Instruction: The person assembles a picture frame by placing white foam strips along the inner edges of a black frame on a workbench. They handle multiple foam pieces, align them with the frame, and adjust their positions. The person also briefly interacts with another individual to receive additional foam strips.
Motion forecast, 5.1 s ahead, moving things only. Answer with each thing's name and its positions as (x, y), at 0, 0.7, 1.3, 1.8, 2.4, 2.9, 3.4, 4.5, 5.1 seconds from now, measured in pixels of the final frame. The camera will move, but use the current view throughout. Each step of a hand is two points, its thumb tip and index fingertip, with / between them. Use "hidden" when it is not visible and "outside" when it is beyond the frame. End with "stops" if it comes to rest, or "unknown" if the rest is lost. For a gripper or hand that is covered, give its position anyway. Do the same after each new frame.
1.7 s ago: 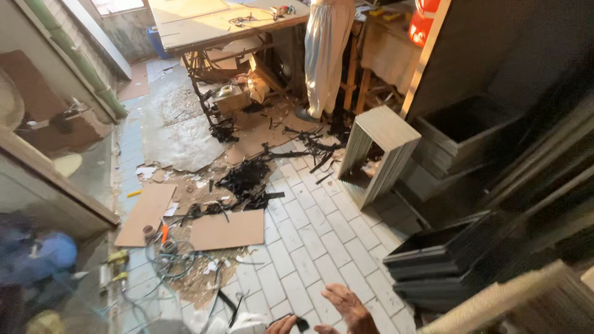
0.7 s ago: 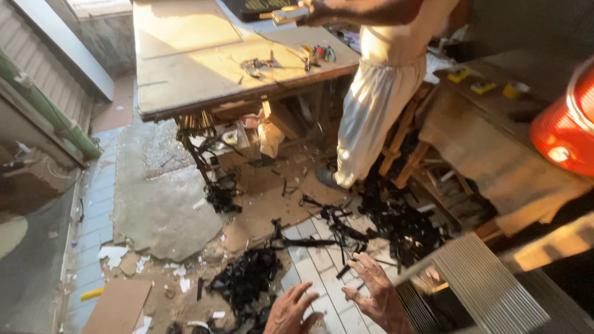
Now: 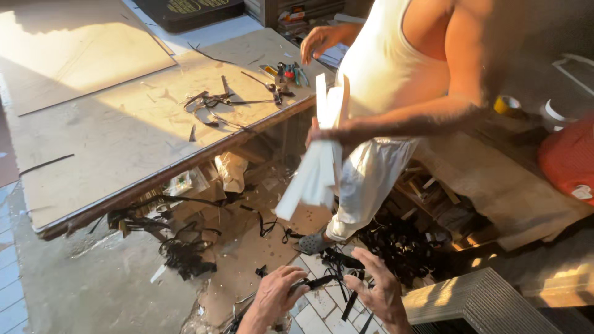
large bundle of white foam strips: (317, 153) (300, 187) outside outside hidden hidden hidden hidden hidden
left hand: (305, 289)/(303, 276) (328, 225)/(324, 202) (356, 315)/(343, 279) outside outside unknown
right hand: (348, 278)/(356, 251) (324, 303)/(310, 287) outside outside outside unknown

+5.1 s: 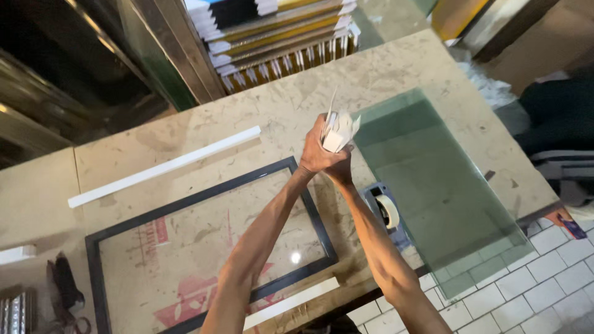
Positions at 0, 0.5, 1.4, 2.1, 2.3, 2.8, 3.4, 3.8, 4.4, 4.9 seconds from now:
large bundle of white foam strips: (339, 132) (332, 147) (332, 135) (330, 135) (331, 135) (331, 135) (326, 138) (318, 132) (314, 126) (329, 112)
small bundle of white foam strips: hidden hidden hidden hidden hidden hidden (347, 128) (343, 136) (353, 144) (352, 132)
left hand: (349, 149)/(337, 119) (339, 159)/(326, 125) (341, 152)/(335, 125) (340, 149)/(335, 124) (340, 149)/(335, 126) (337, 150)/(334, 124) (336, 149)/(333, 127) (333, 141)/(330, 129) (325, 130)/(325, 122) (335, 117)/(337, 105)
right hand: (309, 146)/(320, 129) (309, 163)/(319, 143) (343, 139)/(348, 113) (346, 138)/(346, 130) (345, 135)/(346, 134) (338, 139)/(348, 124) (343, 138)/(355, 126) (350, 143)/(357, 132) (364, 143)/(374, 130) (363, 121)/(373, 111)

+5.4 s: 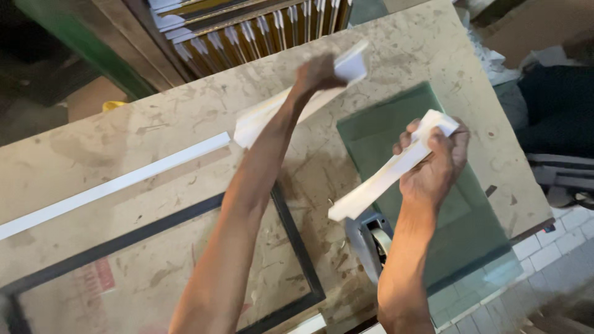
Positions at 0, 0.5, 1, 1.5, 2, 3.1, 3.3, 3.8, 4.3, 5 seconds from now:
large bundle of white foam strips: (299, 96) (290, 111) (284, 120) stops
small bundle of white foam strips: (394, 167) (392, 178) (389, 186) (362, 183) (320, 218) (304, 295) (320, 303) (336, 302) (322, 288) (284, 275)
left hand: (346, 81)/(334, 59) (317, 143)/(320, 86) (349, 197)/(357, 153) (364, 208)/(362, 175) (338, 219)/(340, 218) (300, 264)/(305, 246) (299, 261)/(296, 233) (303, 241)/(307, 234) (275, 231)/(288, 226) (240, 234)/(242, 223)
right hand: (437, 134)/(449, 121) (431, 145)/(437, 132) (420, 155)/(432, 128) (328, 189)/(343, 178) (327, 276)/(321, 262) outside/(327, 322) outside/(332, 322) outside/(347, 310) outside/(342, 314) (323, 318)/(323, 291)

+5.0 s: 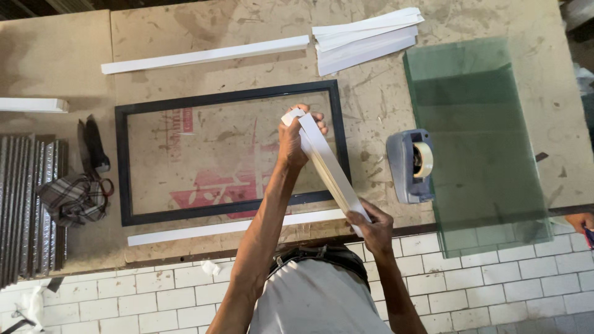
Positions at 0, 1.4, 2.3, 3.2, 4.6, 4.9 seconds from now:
small bundle of white foam strips: (327, 165) (295, 55) (383, 173) (375, 176) stops
single white foam strip: hidden (377, 23) (359, 58) stops
single white foam strip: hidden hidden hidden hidden (382, 162) (348, 155)
left hand: (303, 113)/(306, 109) outside (371, 135)/(385, 136) (351, 160)/(360, 160) (324, 211)/(326, 202) (349, 202)/(350, 203)
right hand: (348, 214)/(353, 197) (344, 35)/(350, 29) (386, 226)/(362, 216) (370, 220)/(384, 207) (373, 216)/(368, 217) (344, 215)/(339, 222)

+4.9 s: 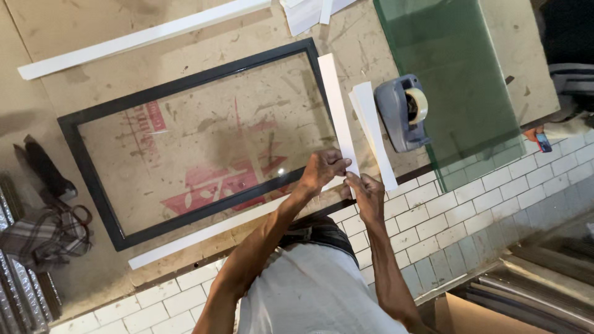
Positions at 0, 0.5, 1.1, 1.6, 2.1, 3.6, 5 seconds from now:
single white foam strip: (339, 114) (320, 115) (311, 115) (322, 114) (318, 110) (320, 109) hidden
left hand: (349, 161)/(349, 162) (314, 116)/(314, 112) (312, 116)/(314, 117) (308, 88)/(299, 71) (326, 128)/(313, 91) (323, 102)/(309, 65) (376, 126)/(376, 128)
right hand: (348, 175)/(344, 183) (343, 170)/(340, 169) (341, 168)/(345, 157) (337, 166)/(335, 170) (351, 163)/(353, 162) (333, 164)/(344, 158) (366, 191)/(372, 179)

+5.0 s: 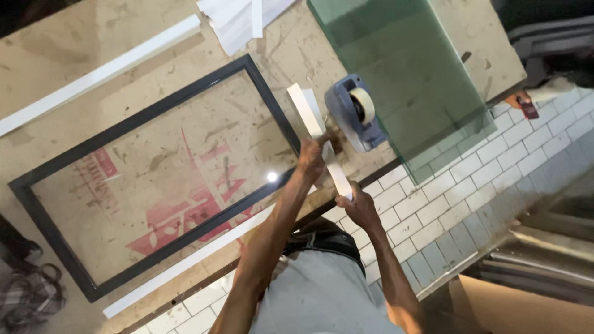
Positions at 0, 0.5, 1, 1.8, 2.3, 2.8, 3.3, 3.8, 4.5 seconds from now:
small bundle of white foam strips: (320, 141) (356, 148) (271, 128) (274, 116) (274, 106) (260, 116) (230, 122) (221, 130) (232, 134)
single white foam strip: (257, 15) (257, 15) (257, 15) (257, 15) (257, 15) (257, 15) (257, 15) outside outside
left hand: (333, 130)/(335, 131) (369, 156)/(361, 147) (264, 95)/(260, 93) (260, 97)/(266, 91) (261, 100)/(266, 84) (268, 100)/(268, 102) (209, 103)/(219, 106) (194, 114)/(208, 118) (207, 121)/(219, 127)
right hand: (340, 195)/(346, 181) (321, 155)/(334, 136) (294, 158)/(290, 162) (325, 152)/(333, 144) (296, 158)/(309, 146) (302, 159)/(304, 147) (268, 93)/(272, 77) (280, 30)/(280, 24) (281, 21)/(269, 8)

